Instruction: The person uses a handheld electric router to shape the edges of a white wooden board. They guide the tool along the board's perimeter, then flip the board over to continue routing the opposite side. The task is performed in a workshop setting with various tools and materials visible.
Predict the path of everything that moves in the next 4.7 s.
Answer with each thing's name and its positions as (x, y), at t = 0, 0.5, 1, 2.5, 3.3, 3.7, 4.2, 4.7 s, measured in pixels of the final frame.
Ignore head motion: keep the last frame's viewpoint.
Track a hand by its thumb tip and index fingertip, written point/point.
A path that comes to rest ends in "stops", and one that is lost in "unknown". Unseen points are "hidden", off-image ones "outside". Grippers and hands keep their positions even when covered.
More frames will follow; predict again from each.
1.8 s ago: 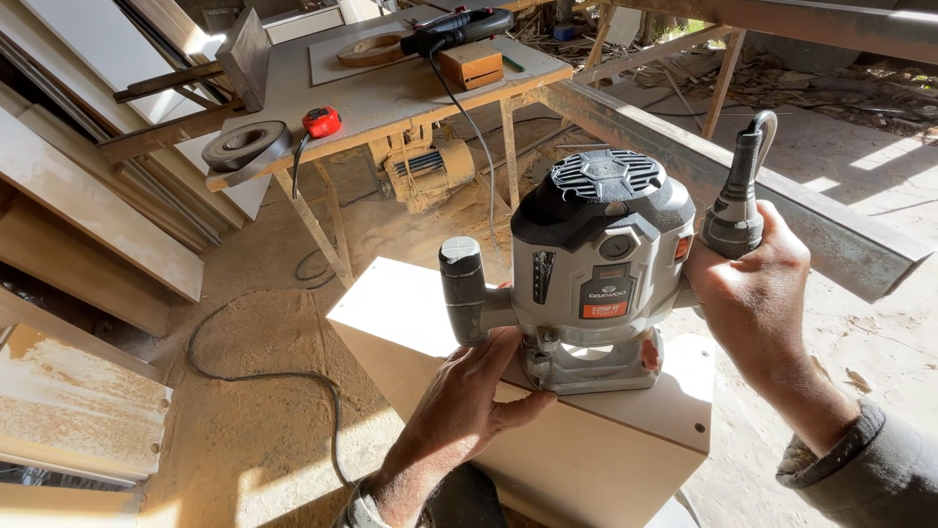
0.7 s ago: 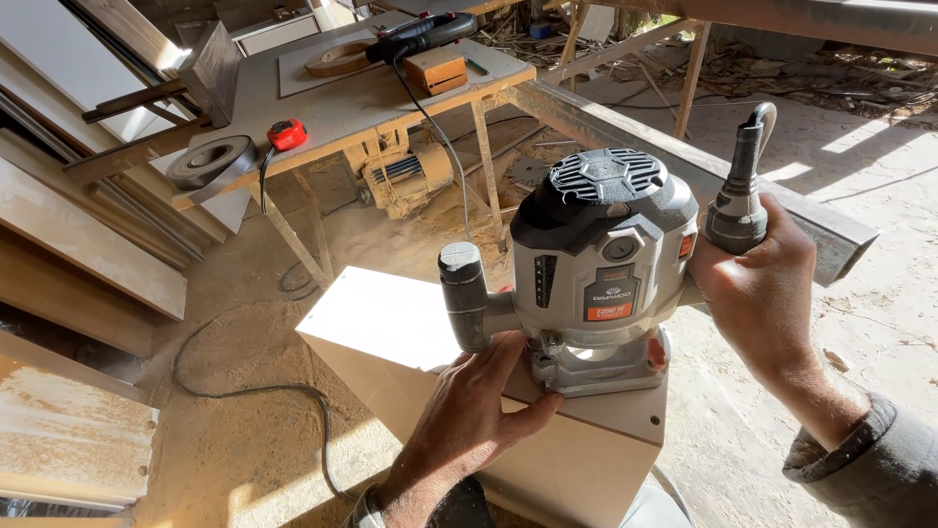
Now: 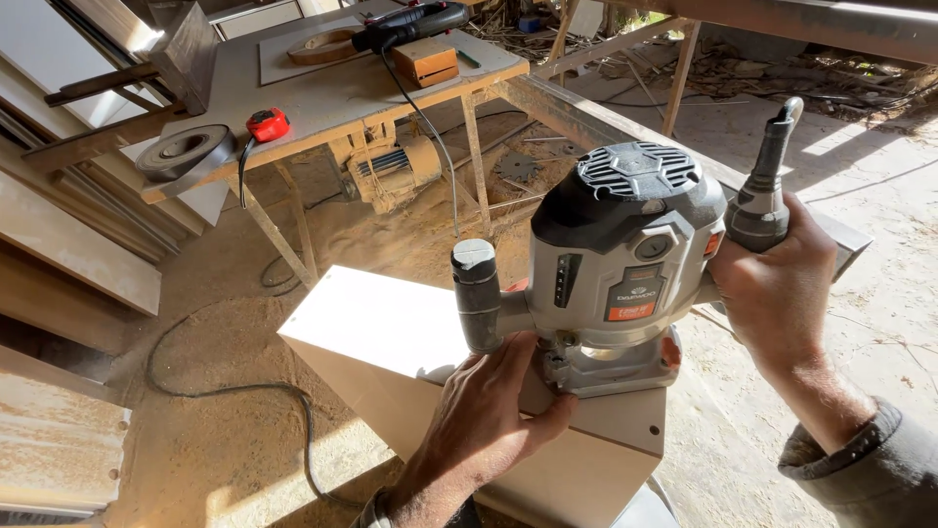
grey and black electric router: (621, 264) (550, 267) (547, 266) (592, 269) (623, 269) (639, 265) (601, 266) (579, 276)
left hand: (567, 401)/(541, 344) (512, 396)/(491, 330) (507, 399)/(482, 335) (542, 406)/(519, 345) (569, 404)/(547, 351) (584, 404)/(557, 345) (551, 402)/(525, 343) (532, 412)/(506, 348)
right hand: (723, 230)/(731, 224) (649, 233)/(663, 219) (645, 232)/(658, 221) (694, 232)/(702, 223) (732, 236)/(740, 228) (744, 234)/(756, 227) (705, 231)/(713, 219) (679, 235)/(689, 229)

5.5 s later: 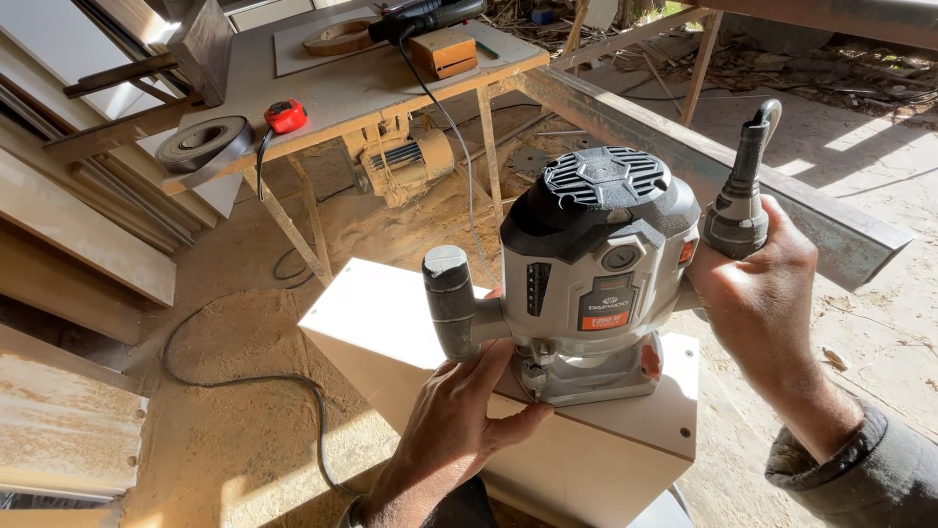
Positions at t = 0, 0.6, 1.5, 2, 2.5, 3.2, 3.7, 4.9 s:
grey and black electric router: (596, 271) (612, 272) (629, 269) (554, 268) (556, 269) (562, 268) (570, 270) (586, 272)
left hand: (548, 411)/(517, 352) (561, 410)/(534, 348) (572, 410)/(543, 350) (515, 404)/(488, 339) (513, 406)/(485, 339) (520, 405)/(491, 344) (529, 407)/(499, 347) (545, 409)/(516, 342)
right hand: (702, 233)/(708, 224) (720, 234)/(730, 228) (738, 235)/(744, 226) (657, 229)/(666, 219) (657, 228)/(666, 219) (662, 227)/(672, 220) (671, 232)/(681, 225) (691, 233)/(702, 225)

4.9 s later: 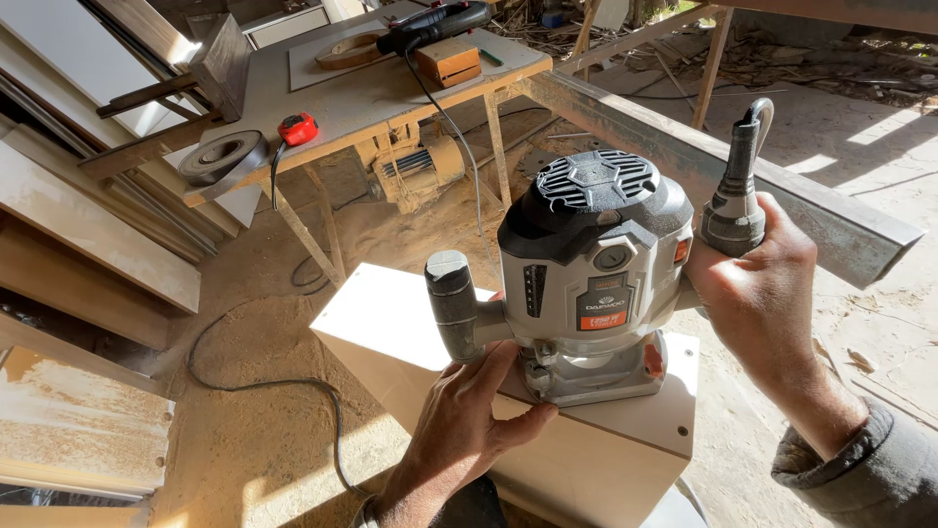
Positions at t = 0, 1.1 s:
grey and black electric router: (592, 273) (619, 272)
left hand: (552, 409)/(523, 343) (576, 407)/(551, 345)
right hand: (697, 233)/(708, 225) (731, 233)/(742, 232)

